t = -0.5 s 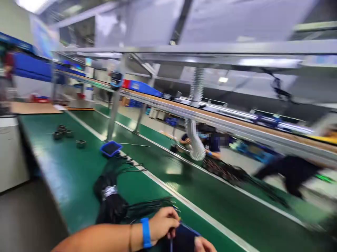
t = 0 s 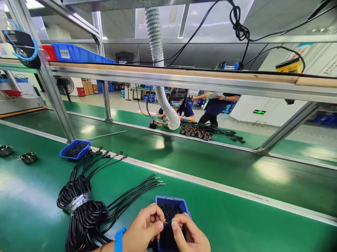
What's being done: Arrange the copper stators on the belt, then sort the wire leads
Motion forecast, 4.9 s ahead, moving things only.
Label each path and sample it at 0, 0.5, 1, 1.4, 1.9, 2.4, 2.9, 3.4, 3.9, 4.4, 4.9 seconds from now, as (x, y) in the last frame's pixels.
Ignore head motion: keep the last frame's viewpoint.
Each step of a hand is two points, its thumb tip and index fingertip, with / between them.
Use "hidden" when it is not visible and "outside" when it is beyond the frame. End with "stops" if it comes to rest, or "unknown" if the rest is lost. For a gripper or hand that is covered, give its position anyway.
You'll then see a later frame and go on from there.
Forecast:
first bunch of black cable ends: (160, 221) (160, 219) (161, 224) (163, 221) (162, 221) (162, 225) (160, 222) (167, 247) outside outside hidden
second bunch of black cable ends: (147, 183) (147, 183) (147, 183) (147, 183) (147, 183) (147, 183) (147, 183) (147, 183) (152, 181) (163, 192) (154, 198)
left hand: (170, 224)/(162, 225) (170, 221)/(162, 222) (168, 225)/(162, 227) (170, 222)/(163, 225) (169, 223)/(163, 228) (169, 227)/(163, 228) (167, 226)/(161, 217) outside/(166, 241) (150, 191)/(147, 186) (182, 223)/(173, 213) (167, 209)/(162, 208)

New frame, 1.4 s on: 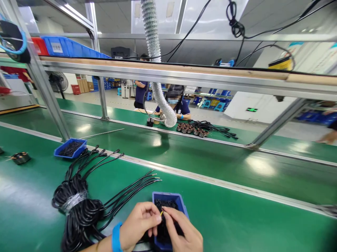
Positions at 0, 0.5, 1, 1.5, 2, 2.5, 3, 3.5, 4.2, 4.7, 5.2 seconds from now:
first bunch of black cable ends: (157, 216) (156, 216) (157, 219) (155, 217) (162, 241) outside outside hidden hidden hidden hidden
second bunch of black cable ends: (145, 180) (145, 180) (145, 180) (145, 180) (145, 180) (147, 178) (158, 188) (149, 194) (144, 208) (146, 211) (149, 209)
small black sleeve: (163, 211) (165, 213) (165, 215) (162, 218) hidden hidden hidden hidden hidden hidden hidden
left hand: (164, 217)/(158, 220) (164, 218)/(158, 222) (164, 221)/(158, 223) (162, 220)/(156, 212) (169, 248)/(160, 235) (146, 188)/(142, 183) (176, 216)/(168, 208) (161, 204)/(157, 204) (163, 206)/(157, 212) (166, 212)/(158, 216) (164, 208)/(159, 215)
right hand: (164, 215)/(162, 210) (170, 210)/(167, 211) (165, 213)/(163, 214) (165, 217)/(162, 221) (162, 234)/(162, 242) unknown

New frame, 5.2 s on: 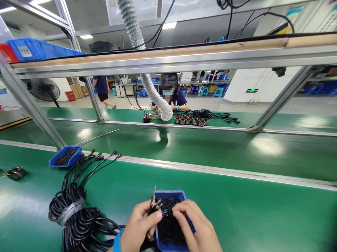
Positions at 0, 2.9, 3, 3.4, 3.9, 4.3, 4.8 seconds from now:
second bunch of black cable ends: (154, 208) (148, 212) (150, 212) (152, 210) (151, 211) (150, 211) (148, 213)
left hand: (164, 211)/(161, 217) (163, 224)/(160, 219) (164, 219)/(162, 217) (160, 211)/(162, 206) (159, 205)/(161, 214) (165, 211)/(161, 215) (163, 219)/(159, 225)

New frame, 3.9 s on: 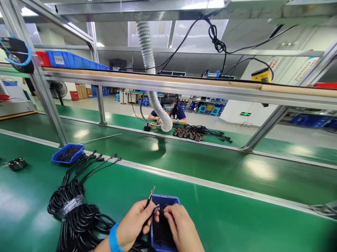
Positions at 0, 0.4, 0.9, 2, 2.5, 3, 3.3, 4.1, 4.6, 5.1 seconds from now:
second bunch of black cable ends: (151, 206) (149, 208) (148, 211) (144, 205) (146, 206) (146, 209) stops
small black sleeve: hidden (162, 213) (166, 216) (201, 213) (174, 201) (163, 209) (163, 210) (164, 211) stops
left hand: (157, 203)/(157, 214) (161, 210)/(157, 215) (159, 217)/(155, 223) (157, 205)/(152, 212) (158, 207)/(154, 213) (160, 210)/(155, 216) (159, 211)/(155, 219) stops
right hand: (167, 211)/(162, 216) (167, 213)/(163, 218) (170, 216)/(167, 219) (205, 202)/(202, 202) (178, 204)/(176, 204) (167, 213)/(163, 209) (167, 212)/(163, 210) (168, 214)/(165, 211) (169, 214)/(165, 211) (169, 211)/(164, 210)

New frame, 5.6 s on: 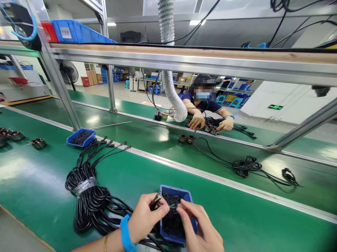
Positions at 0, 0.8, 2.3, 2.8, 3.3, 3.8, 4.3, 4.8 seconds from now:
second bunch of black cable ends: (155, 202) (153, 195) (158, 201) (152, 194) (146, 187) (158, 200) (158, 204) (159, 205)
small black sleeve: hidden hidden hidden hidden hidden (174, 203) (179, 210) (177, 209)
left hand: (172, 206)/(165, 211) (169, 198)/(162, 203) (171, 204)/(163, 205) unknown
right hand: (180, 208)/(178, 204) (213, 197)/(210, 195) (188, 177)/(190, 181) (77, 116)/(79, 120) unknown

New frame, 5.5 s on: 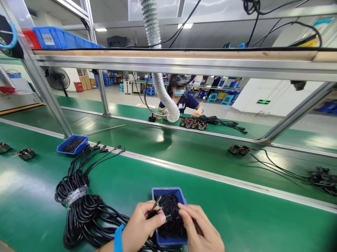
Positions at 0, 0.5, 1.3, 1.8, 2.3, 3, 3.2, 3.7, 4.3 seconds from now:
second bunch of black cable ends: (154, 211) (155, 212) (157, 207) (152, 201) (151, 203) (157, 205) (154, 206) (155, 206) (157, 210)
small black sleeve: (176, 209) (170, 214) hidden hidden hidden hidden hidden hidden hidden
small black sleeve: hidden hidden hidden hidden (166, 207) (165, 209) (171, 208) (168, 209) (173, 207)
left hand: (169, 214)/(162, 221) (169, 217)/(162, 223) (168, 213)/(162, 216) (163, 205)/(160, 208) (162, 207)/(158, 211) (167, 209)/(162, 214) (167, 209)/(160, 215) (169, 213)/(160, 217) (170, 215)/(161, 221)
right hand: (180, 211)/(175, 208) (175, 215)/(170, 210) (172, 224)/(170, 229) (169, 209)/(164, 212) (172, 211)/(167, 210) (170, 215)/(166, 208) (174, 212)/(172, 208) (174, 215)/(169, 213) (176, 210)/(174, 200)

